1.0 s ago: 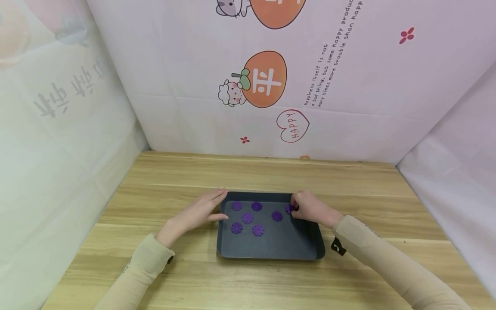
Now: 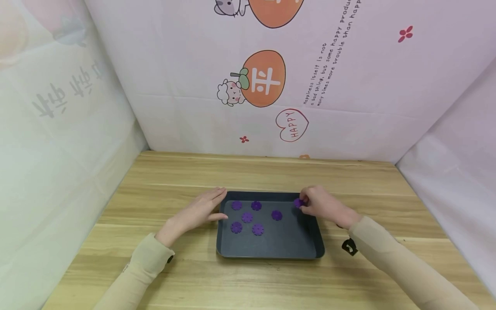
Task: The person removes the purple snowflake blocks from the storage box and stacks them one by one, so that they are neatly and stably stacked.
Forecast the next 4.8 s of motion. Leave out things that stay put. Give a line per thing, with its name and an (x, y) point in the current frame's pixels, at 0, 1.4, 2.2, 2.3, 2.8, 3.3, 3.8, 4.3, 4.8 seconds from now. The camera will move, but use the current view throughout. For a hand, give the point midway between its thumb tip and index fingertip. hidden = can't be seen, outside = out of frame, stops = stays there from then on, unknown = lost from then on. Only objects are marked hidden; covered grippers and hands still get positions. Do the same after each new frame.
purple snowflake block: (298, 203) (328, 210) (339, 217) (340, 218) (341, 221) stops
right hand: (306, 204) (334, 213) (345, 220) (346, 221) (348, 224) (348, 225) (348, 225) (349, 223) (340, 214)

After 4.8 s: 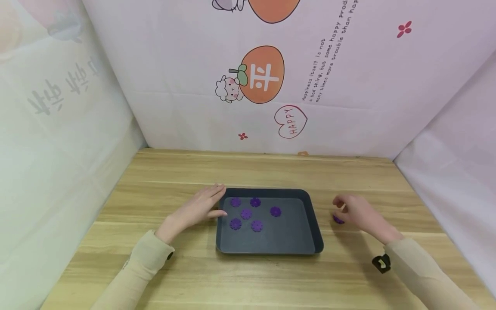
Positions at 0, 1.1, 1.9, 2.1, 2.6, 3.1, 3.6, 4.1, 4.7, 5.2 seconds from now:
right hand: (339, 210) (306, 201) (290, 203) (287, 204) (284, 208) stops

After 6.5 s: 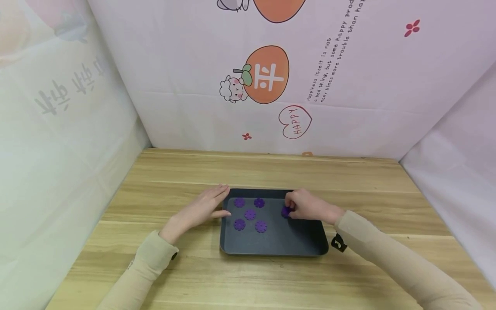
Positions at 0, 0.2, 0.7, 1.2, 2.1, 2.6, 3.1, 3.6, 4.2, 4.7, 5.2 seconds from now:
dark purple snowflake block: (287, 212) (289, 212) (295, 210) (305, 206) (321, 205) (330, 208) (338, 211) (344, 215) stops
right hand: (294, 211) (297, 211) (303, 210) (311, 207) (327, 208) (335, 211) (343, 215) (350, 219) stops

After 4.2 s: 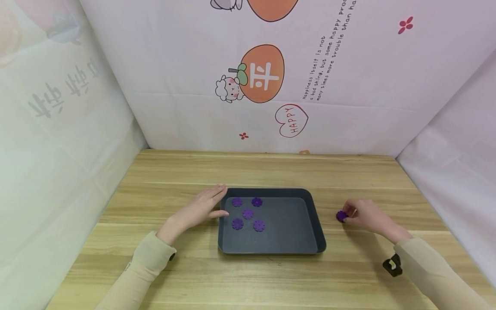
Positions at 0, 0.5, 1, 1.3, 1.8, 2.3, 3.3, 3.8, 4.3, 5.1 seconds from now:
right hand: (348, 218) (347, 218) (348, 218) (349, 218) (345, 213) (334, 206) (312, 201) (300, 200) (288, 203) (274, 211)

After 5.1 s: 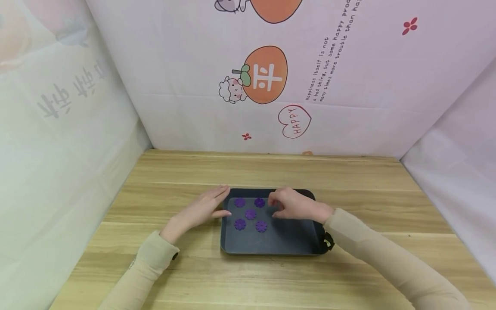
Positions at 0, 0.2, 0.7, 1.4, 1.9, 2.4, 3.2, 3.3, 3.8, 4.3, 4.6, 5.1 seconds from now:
light purple snowflake block: (261, 226) (261, 226) (261, 226) (261, 226) (261, 226) (261, 226) (265, 223) (267, 222) (276, 215) (288, 209) (297, 207) (310, 207)
right hand: (276, 212) (273, 215) (269, 222) (269, 224) (269, 224) (269, 225) (274, 221) (275, 220) (285, 214) (298, 209) (306, 207) (319, 208)

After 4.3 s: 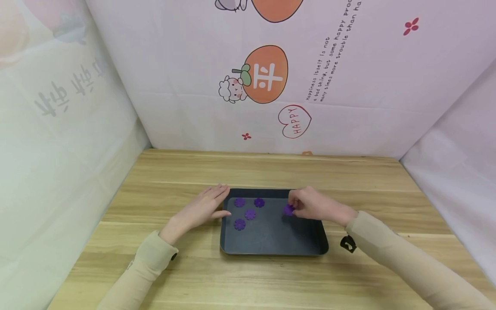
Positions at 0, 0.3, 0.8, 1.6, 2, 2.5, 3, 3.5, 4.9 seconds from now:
light purple snowflake block: (288, 209) (297, 207) (310, 207) (330, 210) (338, 211) (343, 215) (345, 216) stops
right hand: (298, 210) (306, 208) (319, 209) (338, 212) (347, 215) (351, 217) (353, 219) (353, 220) (335, 206)

